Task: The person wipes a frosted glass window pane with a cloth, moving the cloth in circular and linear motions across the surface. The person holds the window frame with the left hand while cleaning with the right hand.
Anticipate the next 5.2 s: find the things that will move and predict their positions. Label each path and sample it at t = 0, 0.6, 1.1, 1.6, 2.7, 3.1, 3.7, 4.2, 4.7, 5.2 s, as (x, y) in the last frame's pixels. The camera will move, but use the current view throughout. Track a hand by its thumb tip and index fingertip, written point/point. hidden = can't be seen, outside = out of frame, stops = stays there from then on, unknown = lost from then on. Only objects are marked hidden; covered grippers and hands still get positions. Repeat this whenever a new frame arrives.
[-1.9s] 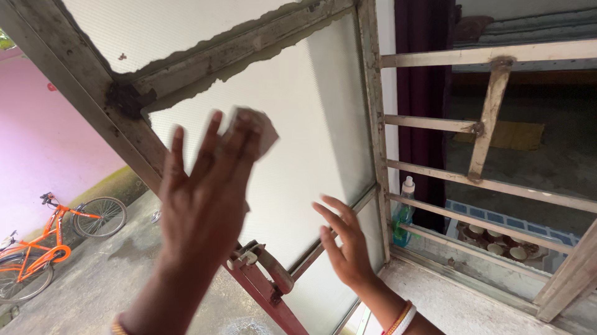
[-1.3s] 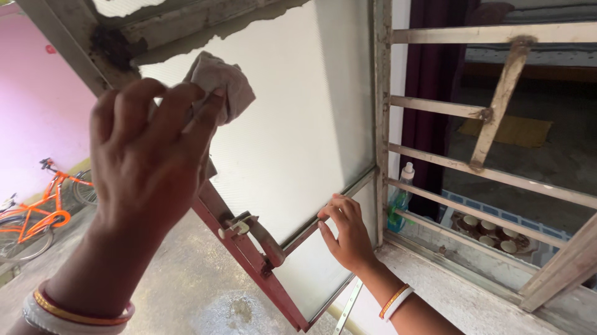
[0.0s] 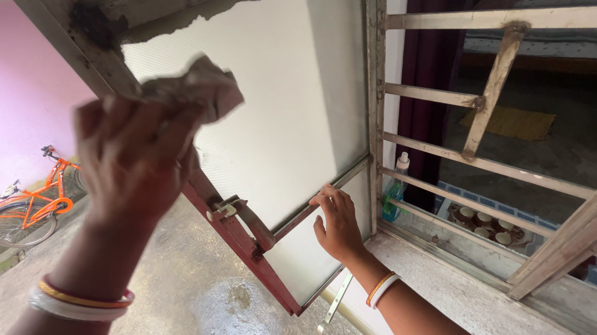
grey cleaning cloth: (201, 93) (210, 105) (230, 99) (270, 114) (304, 128) (307, 89) (305, 67) (320, 101) (320, 114) (332, 109)
left hand: (194, 113)/(193, 114) (201, 135)/(207, 123) (225, 109)/(224, 103) (256, 140)/(259, 101) (299, 141)/(302, 130) (293, 104)/(296, 107) (291, 84)/(295, 82) (304, 116)/(310, 103) (314, 146)/(319, 118) (331, 133)/(330, 116)
right hand: (320, 216)/(313, 202) (320, 217)/(314, 202) (319, 217)/(313, 202) (320, 217)/(314, 201) (323, 219)/(315, 202) (325, 219)/(317, 201) (327, 220)/(317, 203) (334, 136)/(331, 116) (330, 125)/(329, 98) (345, 129)/(339, 100)

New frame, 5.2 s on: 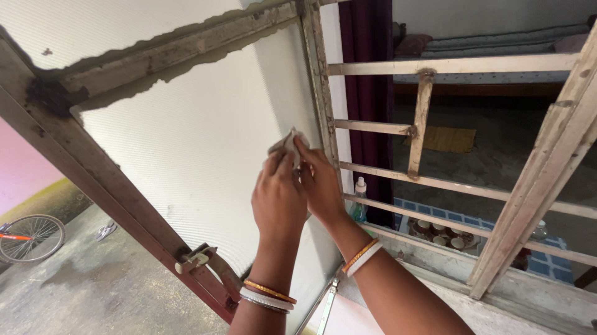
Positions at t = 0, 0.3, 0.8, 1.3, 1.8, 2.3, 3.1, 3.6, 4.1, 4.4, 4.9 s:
grey cleaning cloth: (289, 148) (275, 113) (288, 130) (299, 124) (297, 133) (295, 145) (287, 142) (292, 134) (294, 144) (271, 174) (275, 175)
left hand: (290, 170)/(288, 155) (284, 139)/(275, 124) (302, 144)/(290, 134) (314, 143)/(299, 130) (220, 232)/(194, 210) (124, 214)/(126, 206) (125, 218)/(109, 194) (123, 220)/(123, 202) (144, 285)/(144, 250) (182, 289)/(201, 266) (184, 289)/(207, 277)
right hand: (303, 164)/(295, 139) (290, 130)/(284, 104) (299, 139)/(296, 119) (305, 137)/(306, 113) (305, 121)/(307, 94) (297, 131)/(302, 107) (286, 147)/(286, 120) (291, 144)/(283, 119) (299, 156)/(285, 134) (278, 185)/(263, 166) (279, 188)/(267, 166)

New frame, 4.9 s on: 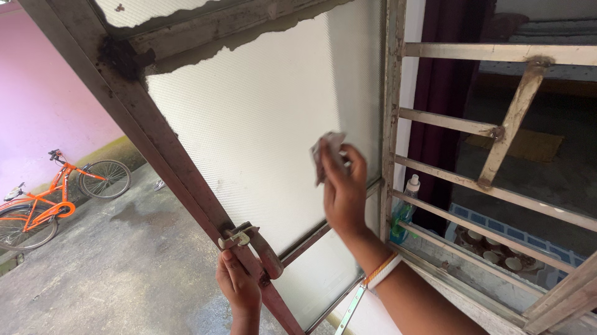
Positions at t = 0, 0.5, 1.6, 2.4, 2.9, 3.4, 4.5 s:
grey cleaning cloth: (327, 155) (323, 166) (321, 186) (302, 169) outside outside hidden
left hand: (224, 252)/(246, 244) (226, 256)/(247, 244) (262, 251)/(253, 240) (229, 276)/(221, 245) (143, 70)/(113, 21) (117, 85)/(88, 83) (94, 86)/(76, 95)
right hand: (329, 170)/(321, 146) (328, 177)/(312, 160) (324, 198)/(313, 184) (312, 178)/(290, 169) outside (239, 17)/outside unknown

